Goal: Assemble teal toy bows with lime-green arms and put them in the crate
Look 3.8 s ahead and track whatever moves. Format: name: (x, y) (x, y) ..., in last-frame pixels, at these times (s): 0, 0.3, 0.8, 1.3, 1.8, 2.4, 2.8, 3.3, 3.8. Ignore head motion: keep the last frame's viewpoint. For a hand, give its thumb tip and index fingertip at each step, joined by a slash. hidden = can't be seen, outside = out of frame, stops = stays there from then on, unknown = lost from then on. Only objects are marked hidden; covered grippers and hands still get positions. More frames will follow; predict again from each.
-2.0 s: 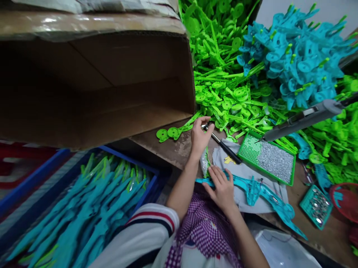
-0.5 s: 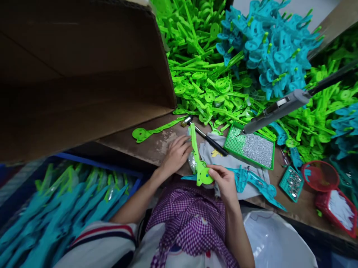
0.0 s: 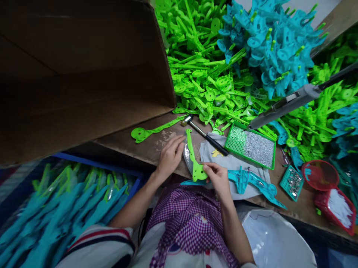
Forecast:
grey electric screwdriver: (285, 106) (285, 106) (285, 106) (285, 106) (285, 106) (285, 106) (285, 106) (275, 109) (264, 116)
left hand: (183, 145)/(187, 137) (189, 144)/(192, 136) (191, 144)/(193, 136) (192, 144)/(194, 138) (191, 143)/(194, 138) (191, 143)/(194, 137) (195, 153)/(196, 142) stops
right hand: (203, 165)/(201, 164) (202, 164)/(199, 164) (204, 173)/(202, 162) (202, 180)/(195, 172) (201, 179)/(195, 172) (200, 179)/(195, 172) (207, 187)/(202, 178) (257, 117)/(257, 108) (255, 114)/(247, 115)

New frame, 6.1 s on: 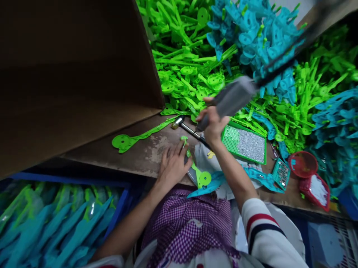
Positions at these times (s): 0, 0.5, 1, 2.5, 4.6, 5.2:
lime-green bow arm: (195, 167) (194, 160) (193, 160) (196, 171) hidden hidden
grey electric screwdriver: (227, 103) (253, 113) (251, 114) (194, 146) hidden hidden
left hand: (190, 155)/(191, 143) (209, 198)/(212, 178) (201, 188)/(210, 177) (203, 186)/(208, 179) unknown
right hand: (211, 103)/(201, 104) (245, 112)/(238, 112) (245, 113)/(237, 113) (178, 157)/(187, 154) unknown

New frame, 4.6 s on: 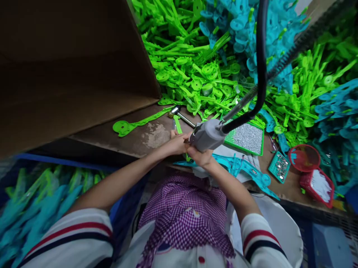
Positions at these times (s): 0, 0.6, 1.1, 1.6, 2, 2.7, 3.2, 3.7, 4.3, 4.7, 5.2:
teal toy bow body: (235, 165) (235, 165) (235, 165) (235, 165) (235, 162) (224, 160) (223, 161) (226, 162) (221, 161) (224, 161) (231, 162)
lime-green bow arm: hidden hidden (180, 141) (178, 141) (175, 146) (163, 136) stops
grey electric screwdriver: hidden hidden (254, 137) (255, 115) (250, 98) stops

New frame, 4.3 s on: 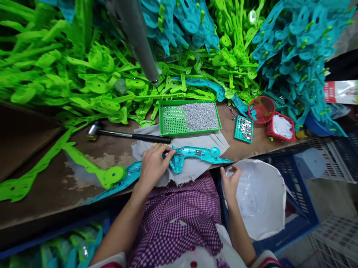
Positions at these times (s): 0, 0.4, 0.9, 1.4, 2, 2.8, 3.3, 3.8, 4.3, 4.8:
lime-green bow arm: hidden hidden hidden hidden hidden (267, 104) (226, 142) stops
left hand: (175, 151)/(171, 152) (180, 154)/(177, 150) (225, 149)/(228, 140) (212, 136)/(212, 142) (201, 129)/(203, 133) (193, 123)/(195, 126) (199, 128)/(200, 131) (208, 137)/(208, 140) (210, 144)/(211, 145) (217, 160)/(221, 157)
right hand: (224, 168)/(231, 164) (242, 161)/(241, 163) (222, 144)/(226, 145) (232, 99)/(228, 101) (228, 73)/(228, 70) (258, 98)/(258, 98) (224, 144)/(224, 143) (225, 142)/(226, 136) (231, 154)/(229, 157) (221, 157)/(221, 156)

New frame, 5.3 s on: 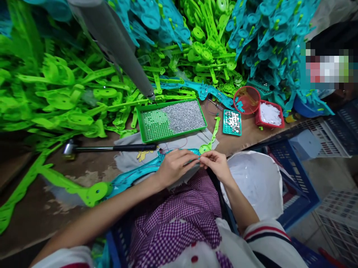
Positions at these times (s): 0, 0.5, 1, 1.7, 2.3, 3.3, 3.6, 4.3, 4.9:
lime-green bow arm: (213, 138) (213, 138) (214, 137) (211, 141) (211, 141) (211, 142) (210, 144) stops
left hand: (197, 161)/(199, 159) (200, 159)/(200, 159) (213, 157)/(214, 148) (208, 163)/(209, 151) (208, 163)/(209, 151) (208, 161)/(210, 152) (212, 129)/(212, 129) (211, 139)/(213, 138) (208, 144)/(208, 142)
right hand: (200, 158)/(201, 158) (203, 159)/(202, 158) (223, 131)/(222, 132) (218, 132)/(216, 132) (217, 129)/(217, 131) (215, 131)/(215, 132) stops

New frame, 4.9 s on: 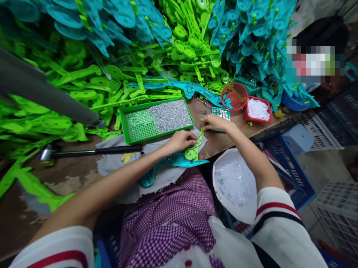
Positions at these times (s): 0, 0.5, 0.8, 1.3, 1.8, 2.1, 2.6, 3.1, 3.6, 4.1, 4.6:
left hand: (196, 142)/(197, 141) (192, 138)/(195, 139) (195, 142)/(197, 142) (200, 144)/(195, 145) (201, 143)/(195, 144) (201, 143)/(196, 144) (201, 143)/(198, 143) (201, 142)/(198, 142) (200, 142)/(199, 143) (193, 147)/(199, 143) (192, 148)/(200, 143)
right hand: (204, 130)/(205, 129) (205, 130)/(204, 129) (204, 130)/(204, 129) (205, 130)/(204, 129) (205, 129)/(204, 129) (205, 130)/(204, 129) (204, 129)/(204, 129) (204, 138)/(201, 136) stops

